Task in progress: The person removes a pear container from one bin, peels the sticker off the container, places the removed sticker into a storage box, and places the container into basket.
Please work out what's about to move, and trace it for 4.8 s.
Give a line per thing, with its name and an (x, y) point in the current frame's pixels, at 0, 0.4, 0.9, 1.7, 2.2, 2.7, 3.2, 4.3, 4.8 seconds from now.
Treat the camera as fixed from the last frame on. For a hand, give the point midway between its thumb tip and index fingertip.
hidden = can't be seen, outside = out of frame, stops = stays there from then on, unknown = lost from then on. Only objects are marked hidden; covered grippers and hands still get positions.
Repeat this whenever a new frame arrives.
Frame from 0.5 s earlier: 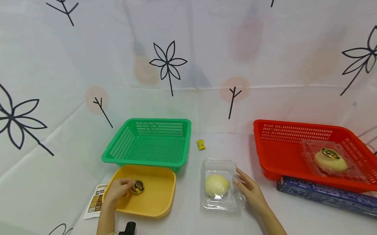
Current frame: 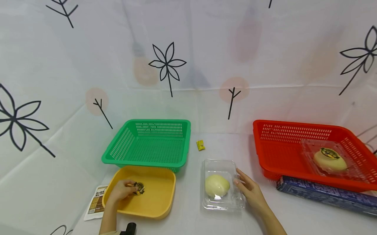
left hand: (141, 188) (143, 189) (144, 188) (146, 184) (141, 178) (145, 178) (154, 177) (210, 180) (214, 182)

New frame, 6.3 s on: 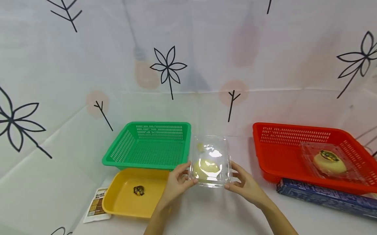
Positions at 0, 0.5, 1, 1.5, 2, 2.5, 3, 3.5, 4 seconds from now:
clear plastic container with pear: (210, 162) (192, 145) (171, 140) (151, 137) (142, 139) (142, 144) (143, 146) (142, 149) (142, 149)
left hand: (199, 172) (183, 157) (158, 146) (138, 141) (128, 142) (127, 146) (129, 147) (131, 146) (133, 144)
right hand: (231, 173) (211, 157) (187, 150) (167, 146) (156, 146) (155, 150) (155, 151) (160, 147) (194, 144)

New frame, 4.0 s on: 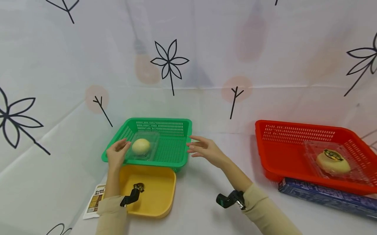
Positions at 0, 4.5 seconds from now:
clear plastic container with pear: (335, 162) (306, 148)
left hand: (133, 141) (293, 145)
right hand: (195, 142) (335, 147)

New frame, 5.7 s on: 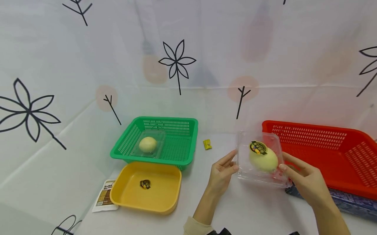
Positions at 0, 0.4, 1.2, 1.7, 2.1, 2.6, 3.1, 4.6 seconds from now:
clear plastic container with pear: (261, 159) (243, 162) (228, 178) stops
round black and yellow sticker: (259, 148) (259, 148) (259, 148) (259, 148) (259, 148) (259, 148) (259, 148) (227, 171)
left hand: (243, 160) (228, 165) (217, 179) (217, 180) (227, 169) (231, 166) (232, 168) (230, 164)
right hand: (287, 159) (268, 166) (250, 180) stops

